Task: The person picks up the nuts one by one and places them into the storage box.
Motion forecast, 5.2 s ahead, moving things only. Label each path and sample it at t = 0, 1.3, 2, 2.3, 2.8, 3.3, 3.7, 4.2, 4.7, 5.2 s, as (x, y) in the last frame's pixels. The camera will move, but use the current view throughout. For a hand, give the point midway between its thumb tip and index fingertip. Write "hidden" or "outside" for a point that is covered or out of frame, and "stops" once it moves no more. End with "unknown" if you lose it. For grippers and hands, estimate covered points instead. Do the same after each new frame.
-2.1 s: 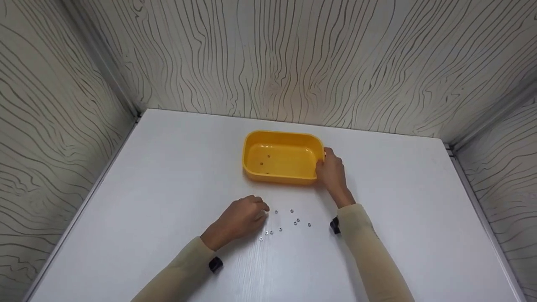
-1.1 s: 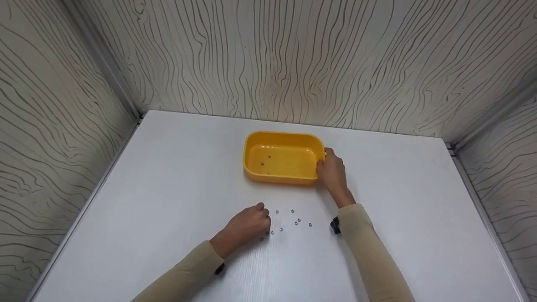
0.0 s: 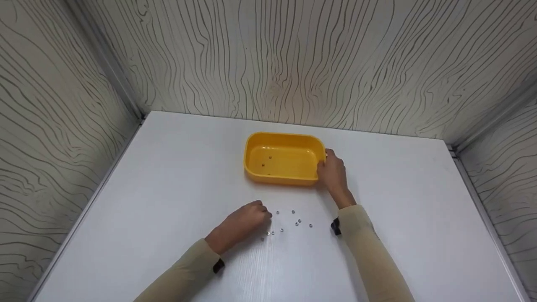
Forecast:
small metal nut: hidden (274, 169) (273, 153) (273, 155) (275, 161) stops
left hand: (270, 224) (280, 176) (279, 158) (279, 159) (276, 159) (278, 197) (272, 234) (265, 245) (267, 246) (269, 248)

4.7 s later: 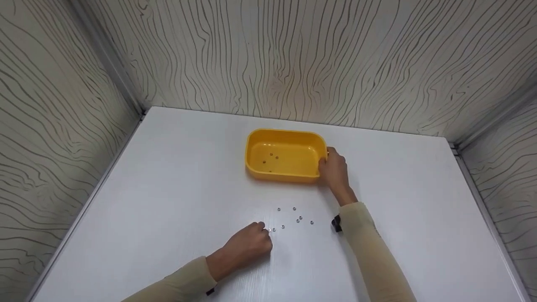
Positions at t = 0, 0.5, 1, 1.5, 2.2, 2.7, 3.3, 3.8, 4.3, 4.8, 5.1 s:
small metal nut: hidden hidden hidden hidden (275, 231) (268, 199) (270, 156) (270, 147) (274, 165) stops
left hand: (268, 243) (270, 244) (272, 244) (272, 244) (280, 239) (277, 201) (275, 163) (274, 153) (274, 155) (281, 181) (285, 201)

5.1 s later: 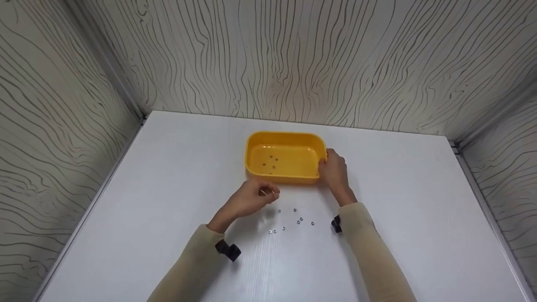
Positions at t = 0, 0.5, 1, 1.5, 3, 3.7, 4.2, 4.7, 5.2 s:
small metal nut: (270, 232) (270, 232) hidden hidden hidden hidden (280, 210) (278, 184) (278, 161)
left hand: (285, 202) (281, 225) (277, 239) (274, 237) (271, 237) (272, 235) (283, 219) (285, 192) (284, 168)

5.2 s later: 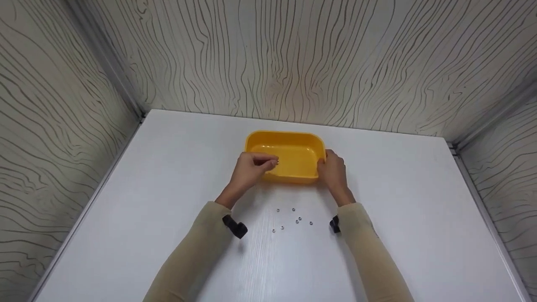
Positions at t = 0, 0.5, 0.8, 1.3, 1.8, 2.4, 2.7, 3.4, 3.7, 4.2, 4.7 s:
left hand: (283, 168) (282, 161) (283, 160) (280, 160) (286, 174) (285, 197) (283, 207) (279, 229) (277, 235) (275, 238) (278, 240)

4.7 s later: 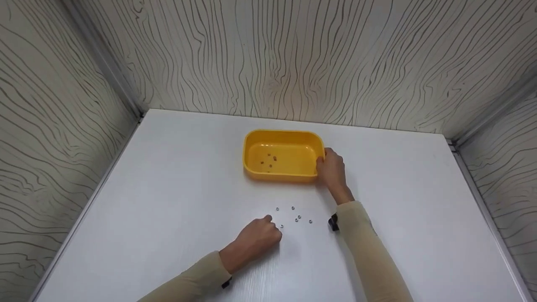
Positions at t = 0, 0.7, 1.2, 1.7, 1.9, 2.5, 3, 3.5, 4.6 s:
small metal nut: hidden hidden (280, 230) (282, 212) (282, 204) (278, 168) (275, 154) (271, 153) (265, 166)
left hand: (277, 238) (277, 238) (286, 238) (288, 218) (288, 208) (283, 172) (280, 157) (276, 155) (285, 207)

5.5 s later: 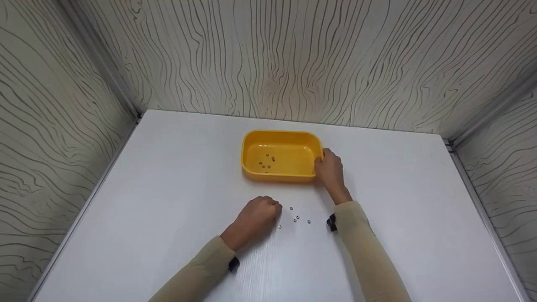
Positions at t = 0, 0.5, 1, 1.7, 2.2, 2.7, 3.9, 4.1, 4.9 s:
small metal nut: hidden hidden hidden hidden (287, 201) (286, 190) (268, 151) (267, 151) hidden
left hand: (283, 216) (282, 218) (281, 218) (281, 217) (290, 210) (293, 196) (275, 158) (273, 157) (282, 166)

